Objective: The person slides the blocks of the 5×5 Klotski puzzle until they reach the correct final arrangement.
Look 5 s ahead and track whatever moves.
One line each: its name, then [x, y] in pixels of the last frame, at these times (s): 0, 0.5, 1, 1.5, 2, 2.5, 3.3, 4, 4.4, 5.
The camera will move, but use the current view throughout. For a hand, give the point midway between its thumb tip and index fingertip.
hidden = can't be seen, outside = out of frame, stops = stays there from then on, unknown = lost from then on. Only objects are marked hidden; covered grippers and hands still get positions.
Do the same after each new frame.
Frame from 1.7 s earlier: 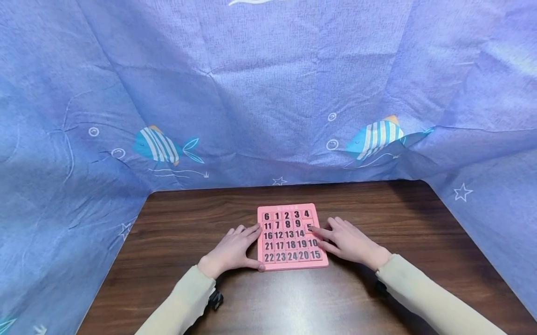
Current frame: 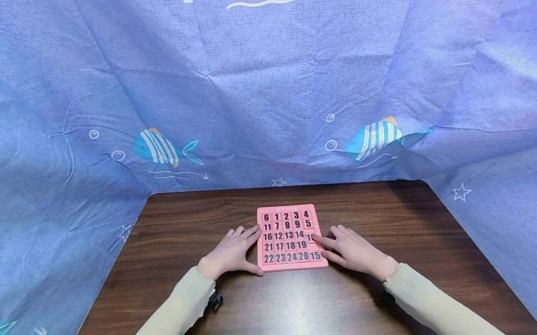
pink number 15 tile: [315, 256] [315, 256] [315, 255] [313, 249] [313, 244] stops
pink number 20 tile: [304, 256] [304, 256] [304, 256] [304, 256] [304, 256] [305, 256] [314, 254] [314, 254] [315, 254] hidden
pink number 24 tile: [292, 257] [292, 257] [292, 257] [292, 257] [292, 257] [292, 257] [292, 257] [296, 257] [303, 256] [302, 255]
right hand: [317, 247] [316, 243] [319, 262] [319, 259] [316, 255] [310, 266] [309, 266] [302, 267] [309, 267] [294, 268]

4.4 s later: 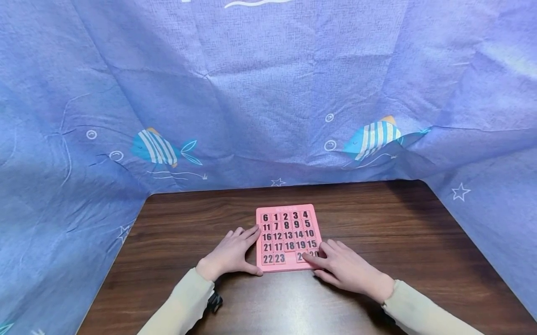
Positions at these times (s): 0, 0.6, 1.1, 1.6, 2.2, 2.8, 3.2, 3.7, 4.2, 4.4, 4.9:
pink number 23 tile: [279, 259] [279, 259] [280, 258] [289, 259] stops
pink number 22 tile: [268, 259] [268, 259] [268, 259] [268, 259] [268, 259] [268, 260] [277, 260] stops
pink number 21 tile: [268, 248] [268, 248] [268, 248] [268, 248] [268, 248] [268, 248] [268, 248] [268, 248] [267, 247] [268, 251] [268, 259]
right hand: [309, 267] [293, 269] [284, 269] [294, 267] [287, 268] [272, 270] [280, 269] [279, 265] [271, 256] [272, 260] [273, 270]

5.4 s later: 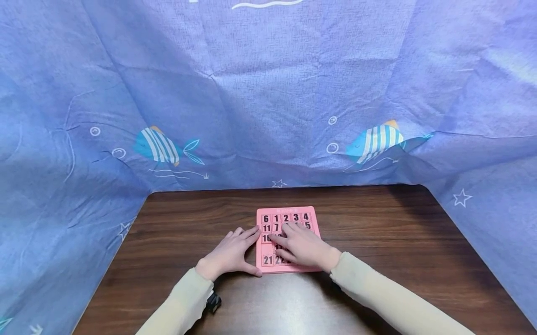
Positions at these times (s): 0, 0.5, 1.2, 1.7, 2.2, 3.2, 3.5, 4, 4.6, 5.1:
pink number 16 tile: [267, 238] [267, 241] [267, 249] stops
right hand: [272, 247] [273, 249] [273, 259] [270, 238] [270, 240] [269, 231] [269, 231] [269, 240] [277, 229] [269, 231]

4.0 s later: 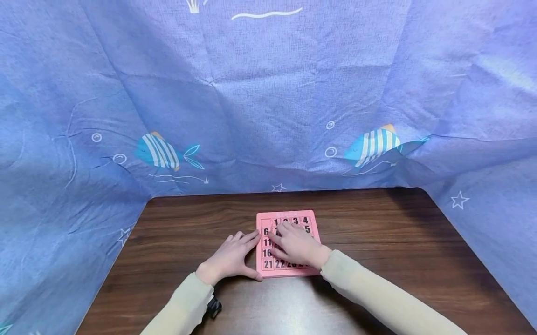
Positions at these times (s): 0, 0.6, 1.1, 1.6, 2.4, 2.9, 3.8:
right hand: [269, 244] [277, 233] [268, 234] [278, 231] [280, 233] [281, 232] [295, 232]

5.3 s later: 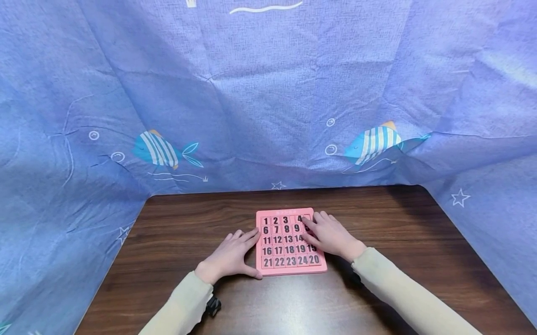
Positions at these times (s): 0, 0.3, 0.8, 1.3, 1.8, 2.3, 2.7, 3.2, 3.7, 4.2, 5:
pink number 5 tile: [308, 229] [307, 228] [306, 227] [306, 222] [306, 218] stops
right hand: [303, 229] [298, 230] [305, 234] [307, 234] [305, 229] [310, 239] [315, 248] [314, 243] [312, 238] [312, 243] [317, 254]

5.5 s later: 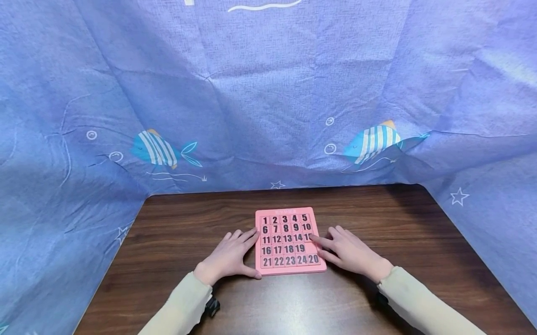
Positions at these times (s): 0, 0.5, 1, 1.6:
pink number 20 tile: [313, 259] [313, 258] [312, 256] [311, 248]
right hand: [314, 247] [316, 263] [318, 267] [316, 259]

